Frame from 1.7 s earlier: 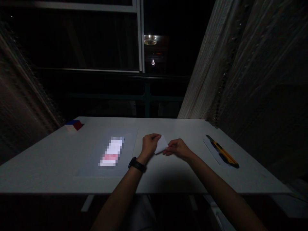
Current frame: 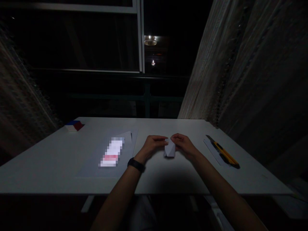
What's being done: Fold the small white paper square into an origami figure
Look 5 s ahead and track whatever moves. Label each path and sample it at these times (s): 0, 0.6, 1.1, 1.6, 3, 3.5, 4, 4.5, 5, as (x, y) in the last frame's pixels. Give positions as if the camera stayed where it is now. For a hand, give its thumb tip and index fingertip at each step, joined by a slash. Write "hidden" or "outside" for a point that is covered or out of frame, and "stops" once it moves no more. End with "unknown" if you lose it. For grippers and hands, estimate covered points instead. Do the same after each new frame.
small white folded paper: (170, 148) (171, 150) (172, 152) (172, 154) (168, 146) (168, 146) (168, 145) (168, 146) (169, 142)
left hand: (168, 143)/(168, 138) (167, 144)/(169, 140) (169, 147)/(169, 143) (169, 149)/(169, 145) (165, 138)/(165, 137) (165, 138)/(164, 137) (164, 138)/(164, 137) (165, 138)/(164, 137) (164, 135)/(165, 132)
right hand: (172, 140)/(172, 140) (171, 142)/(169, 141) (171, 143)/(171, 143) (171, 144)/(170, 144) (172, 138)/(173, 139) (173, 138)/(175, 139) (173, 138)/(176, 138) (175, 140)/(177, 139) (176, 137)/(176, 136)

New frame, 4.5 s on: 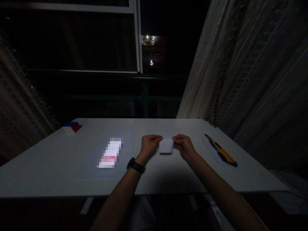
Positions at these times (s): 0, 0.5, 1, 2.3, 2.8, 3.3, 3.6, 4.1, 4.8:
left hand: (162, 138)/(162, 138) (162, 135)/(163, 132) (161, 139)/(162, 133) (162, 139)/(162, 134) (160, 136)/(158, 131) (163, 139)/(163, 135) (164, 138)/(165, 137) stops
right hand: (173, 140)/(175, 139) (173, 137)/(174, 136) (175, 133)/(173, 140) (173, 143)/(173, 144) (174, 142)/(171, 135) (172, 146)/(172, 143) (172, 148)/(172, 143) (171, 140)/(171, 138) (172, 139)/(173, 139)

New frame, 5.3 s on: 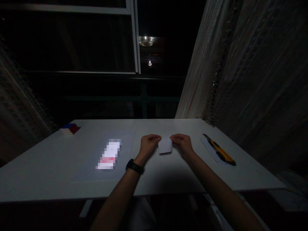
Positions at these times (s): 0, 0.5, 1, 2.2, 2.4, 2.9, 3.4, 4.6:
right hand: (170, 138)/(171, 137) (172, 137)/(171, 136) (172, 137)/(172, 136) (172, 137)/(172, 136) (173, 136)/(172, 137) (172, 136)/(173, 137) (175, 132)/(168, 134) (167, 141)/(167, 141)

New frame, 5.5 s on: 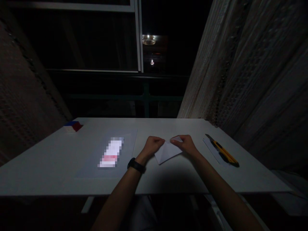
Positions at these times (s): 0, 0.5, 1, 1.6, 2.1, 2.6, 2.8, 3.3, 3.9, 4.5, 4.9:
small white folded paper: (167, 151) (167, 151) (169, 143) (173, 141) (170, 145) (171, 148) (172, 149) (171, 147) stops
right hand: (171, 141)/(171, 142) (171, 141)/(171, 142) (174, 135)/(173, 139) (179, 132)/(171, 130) (170, 136)/(172, 138) (170, 139)/(171, 139) (170, 140)/(171, 138) (170, 139)/(172, 136) (171, 137)/(173, 140) (173, 136)/(175, 140) (173, 137)/(176, 140)

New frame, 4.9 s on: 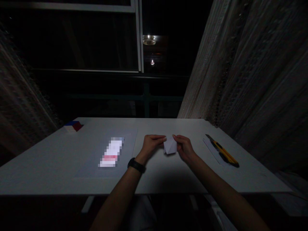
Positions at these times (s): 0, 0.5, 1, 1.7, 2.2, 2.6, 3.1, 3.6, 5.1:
small white folded paper: (170, 146) (169, 145) (169, 146) (167, 145) (170, 147) (170, 146) (168, 141) (164, 136) (160, 138)
left hand: (166, 139)/(166, 137) (165, 138)/(165, 136) (164, 139)/(165, 138) (163, 138)/(163, 137) (166, 139)/(166, 138) (166, 138)/(166, 136) (164, 137)/(163, 133) (160, 134)/(160, 129) (155, 134)/(156, 129)
right hand: (173, 137)/(176, 140) (173, 137)/(174, 139) (173, 138)/(176, 140) (170, 138)/(173, 142) (174, 140)/(177, 142) (173, 140)/(176, 142) (173, 136)/(174, 139) (168, 132)/(169, 137) (165, 134)/(167, 138)

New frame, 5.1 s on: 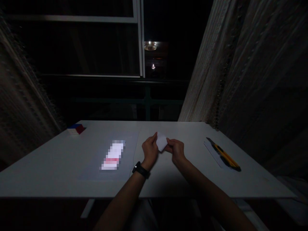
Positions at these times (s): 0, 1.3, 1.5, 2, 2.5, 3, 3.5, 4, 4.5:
right hand: (166, 139)/(168, 142) (172, 134)/(169, 141) (168, 136)/(168, 143) (163, 140)/(165, 147) (162, 141)/(164, 147) (161, 143)/(163, 148) (160, 143)/(165, 149) stops

